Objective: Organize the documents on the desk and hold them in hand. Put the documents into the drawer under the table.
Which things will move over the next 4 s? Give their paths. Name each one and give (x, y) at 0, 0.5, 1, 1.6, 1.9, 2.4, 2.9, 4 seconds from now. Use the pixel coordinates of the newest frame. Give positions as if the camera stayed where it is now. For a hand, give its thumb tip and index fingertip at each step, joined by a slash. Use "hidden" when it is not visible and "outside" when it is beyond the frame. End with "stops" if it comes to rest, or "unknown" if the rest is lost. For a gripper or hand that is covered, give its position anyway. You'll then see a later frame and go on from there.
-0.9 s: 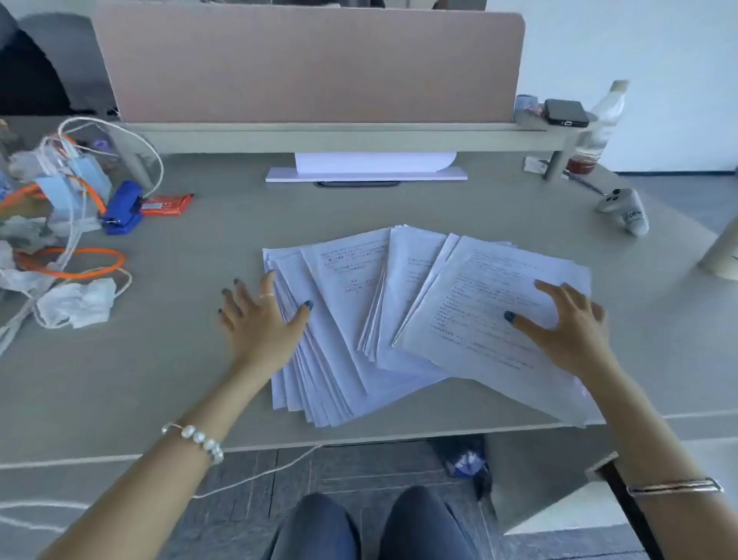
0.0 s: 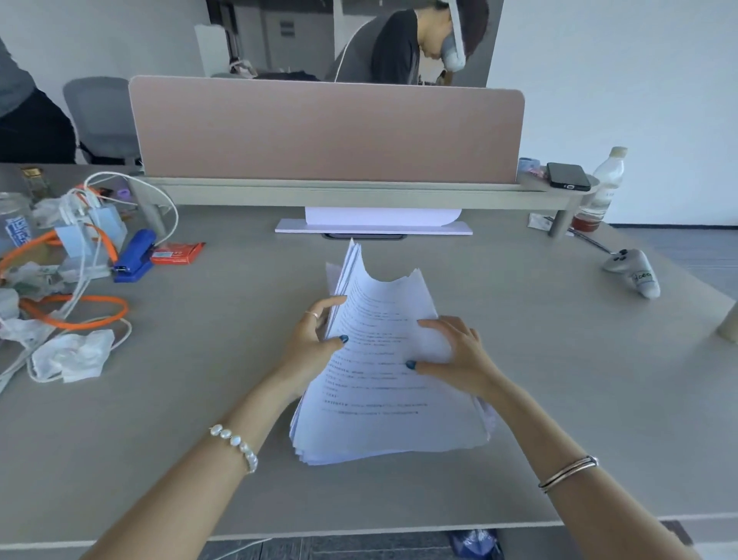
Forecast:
stack of printed white documents: (386, 364) (421, 272) (421, 262) (444, 260) (423, 253) (450, 271) (651, 311) outside
left hand: (343, 337)/(348, 299) (371, 282)/(343, 214) (368, 304)/(357, 278) (380, 299)/(371, 290) (382, 296)/(357, 267) (399, 313)/(392, 287) (587, 350)/(565, 315) outside
right hand: (413, 364)/(417, 322) (463, 294)/(453, 288) (461, 325)/(465, 305) (478, 304)/(475, 296) (485, 313)/(497, 281) (512, 341)/(513, 313) outside unknown

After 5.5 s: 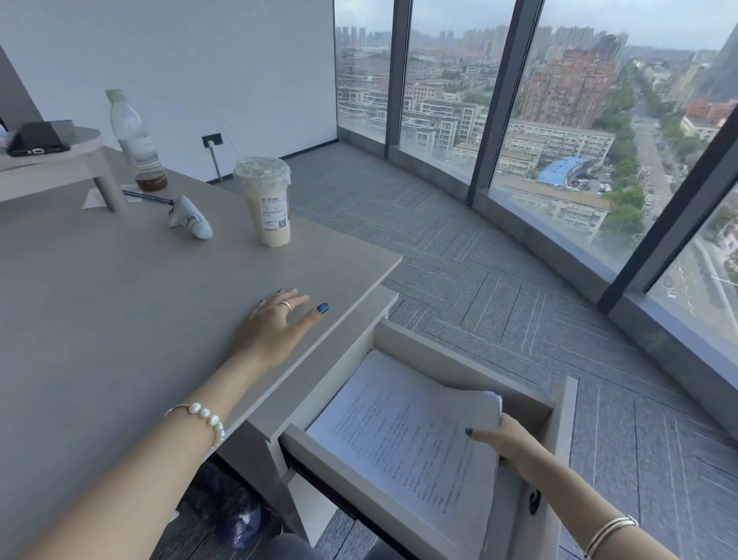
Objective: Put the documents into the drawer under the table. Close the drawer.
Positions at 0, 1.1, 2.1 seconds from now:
light grey desk drawer: (432, 450) (427, 443) (341, 394)
right hand: (468, 437)/(473, 425) (519, 509)/(545, 420) (350, 393)/(372, 340)

